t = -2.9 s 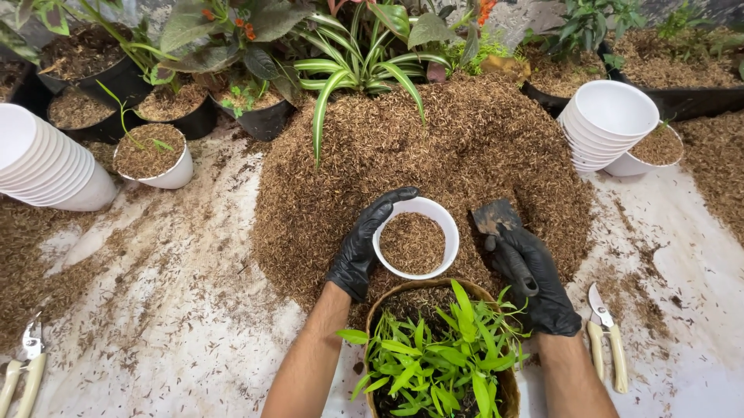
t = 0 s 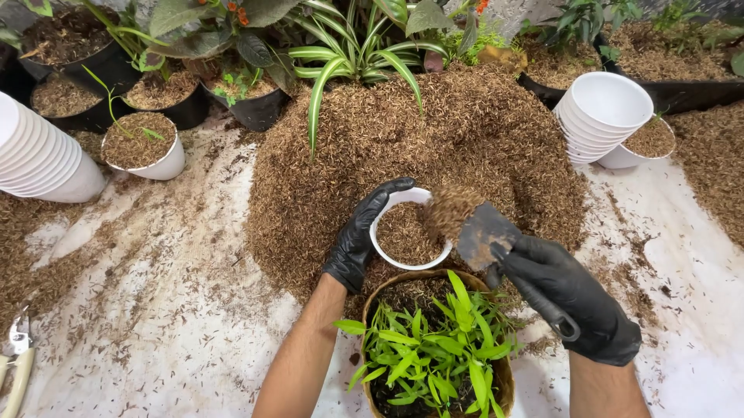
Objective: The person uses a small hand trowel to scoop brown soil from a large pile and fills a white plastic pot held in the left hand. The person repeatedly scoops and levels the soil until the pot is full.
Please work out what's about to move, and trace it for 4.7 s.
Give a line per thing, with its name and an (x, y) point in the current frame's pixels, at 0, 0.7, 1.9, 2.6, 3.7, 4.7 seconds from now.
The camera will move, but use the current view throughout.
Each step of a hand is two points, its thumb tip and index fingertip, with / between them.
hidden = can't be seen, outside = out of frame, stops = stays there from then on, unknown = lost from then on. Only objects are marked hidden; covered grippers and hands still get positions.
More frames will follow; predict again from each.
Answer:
dark metal hand trowel: (500, 255) (524, 268) (515, 245) (527, 253) (499, 240) (491, 255)
right hand: (500, 258)/(480, 265) (526, 262)/(512, 270) (518, 240)/(511, 242) (533, 247)/(523, 253) (500, 223)/(488, 225) (503, 256)/(484, 259)

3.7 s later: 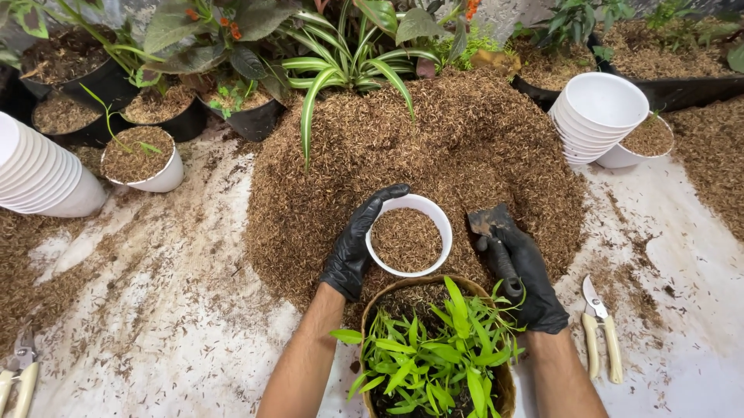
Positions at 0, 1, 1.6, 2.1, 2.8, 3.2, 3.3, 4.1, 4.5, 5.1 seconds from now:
dark metal hand trowel: (496, 244) (488, 259) (530, 299) (499, 257) (521, 261) (473, 261) (475, 256) (501, 257) (505, 254) (517, 259)
right hand: (497, 226)/(485, 229) (499, 260)/(480, 263) (541, 309)/(520, 291) (506, 243)/(490, 249) (513, 251)/(510, 254) (476, 266)/(463, 272) (484, 258)/(467, 255) (509, 255)/(494, 255) (511, 247)/(501, 249) (524, 260)/(515, 263)

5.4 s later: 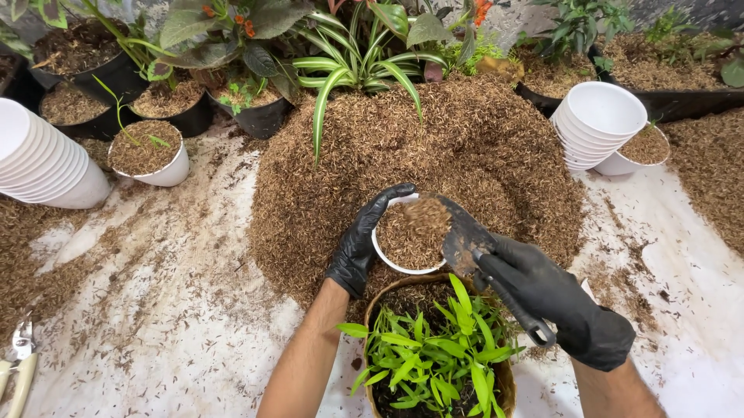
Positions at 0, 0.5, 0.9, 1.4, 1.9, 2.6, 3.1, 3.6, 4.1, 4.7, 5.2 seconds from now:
dark metal hand trowel: (479, 258) (534, 258) (507, 269) (511, 248) (510, 254) (523, 268) (497, 255) (519, 245) (483, 259) (524, 288) (497, 252)
right hand: (483, 259)/(475, 271) (543, 252)/(536, 264) (513, 269)/(497, 265) (520, 249)/(507, 246) (516, 253)/(507, 250) (530, 264)/(515, 270) (501, 248)/(491, 250) (527, 246)/(518, 245) (491, 259)/(474, 260) (537, 282)/(523, 286) (507, 245)/(497, 248)

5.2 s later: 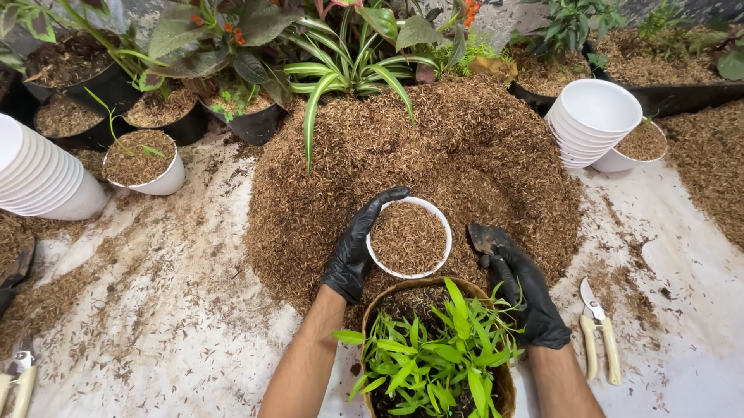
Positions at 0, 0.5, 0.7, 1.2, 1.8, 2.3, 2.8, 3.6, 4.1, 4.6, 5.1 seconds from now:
dark metal hand trowel: (493, 253) (525, 249) (502, 248) (493, 226) (458, 253) (447, 259) (449, 257) (472, 252) (558, 183) (504, 201) (492, 204)
white plastic pot with soil: (409, 237) (409, 239) (409, 242) (410, 240) (410, 240) (408, 239) (406, 242) (407, 242) (417, 243) (420, 235) (425, 237)
left hand: (380, 203)/(409, 192) (378, 204)/(407, 194) (378, 208)/(406, 194) (380, 203)/(408, 193) (378, 208)/(395, 203) (378, 203)/(396, 201) (378, 204)/(393, 203) (390, 208)/(398, 201) (409, 216)/(412, 200) (429, 206)/(423, 196) (449, 226)/(454, 208)
right hand: (503, 246)/(492, 249) (526, 240)/(523, 242) (510, 244)/(496, 249) (500, 228)/(487, 231) (469, 247)/(457, 251) (459, 264)/(444, 252) (459, 264)/(447, 252) (477, 250)/(471, 258) (538, 181)/(541, 176) (460, 179)/(471, 168) (450, 177)/(459, 165)

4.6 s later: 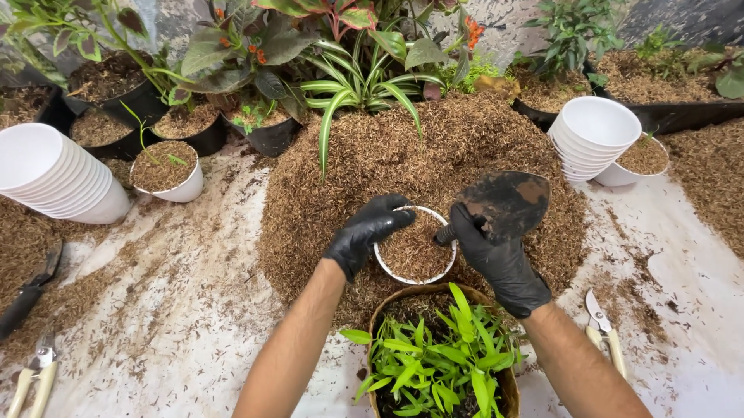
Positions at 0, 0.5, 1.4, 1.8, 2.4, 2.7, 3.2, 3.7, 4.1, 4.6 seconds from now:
dark metal hand trowel: (493, 211) (483, 215) (487, 226) (476, 217) (505, 205) (490, 210) (485, 213) (493, 208) (469, 213) (503, 206)
left hand: (423, 216)/(418, 207) (443, 236)/(448, 219) (432, 222)/(417, 211) (454, 228)/(456, 224) (423, 218)/(417, 214) (428, 219)/(422, 214) (440, 222)/(439, 225) (425, 224)/(414, 214) (438, 223)/(433, 217) (430, 225)/(425, 218)
right hand: (451, 190)/(462, 180) (442, 188)/(451, 177) (451, 197)/(457, 184) (450, 191)/(455, 177) (464, 190)/(466, 176) (451, 194)/(454, 182) (453, 195)/(457, 182) (440, 215)/(451, 204) (425, 222)/(440, 206) (447, 207)/(446, 210)

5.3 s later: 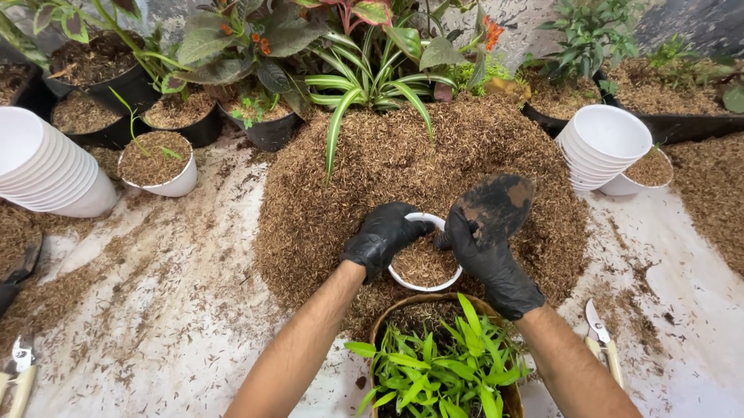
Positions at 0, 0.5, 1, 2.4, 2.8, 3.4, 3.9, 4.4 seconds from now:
dark metal hand trowel: (488, 214) (497, 217) (490, 223) (477, 228) (488, 219) (493, 210) (480, 225) (500, 201)
left hand: (436, 231)/(427, 223) (433, 239)/(418, 230) (423, 234)/(412, 230) (438, 239)/(428, 233) (441, 237)/(432, 230) (435, 228)/(423, 217) (439, 228)/(431, 226) (420, 221)/(407, 219)
right hand: (434, 222)/(439, 212) (443, 222)/(447, 206) (433, 233)/(437, 214) (428, 234)/(429, 216) (440, 219)/(442, 228) (453, 198)/(449, 216) (455, 197)/(452, 212) (450, 207)/(447, 201)

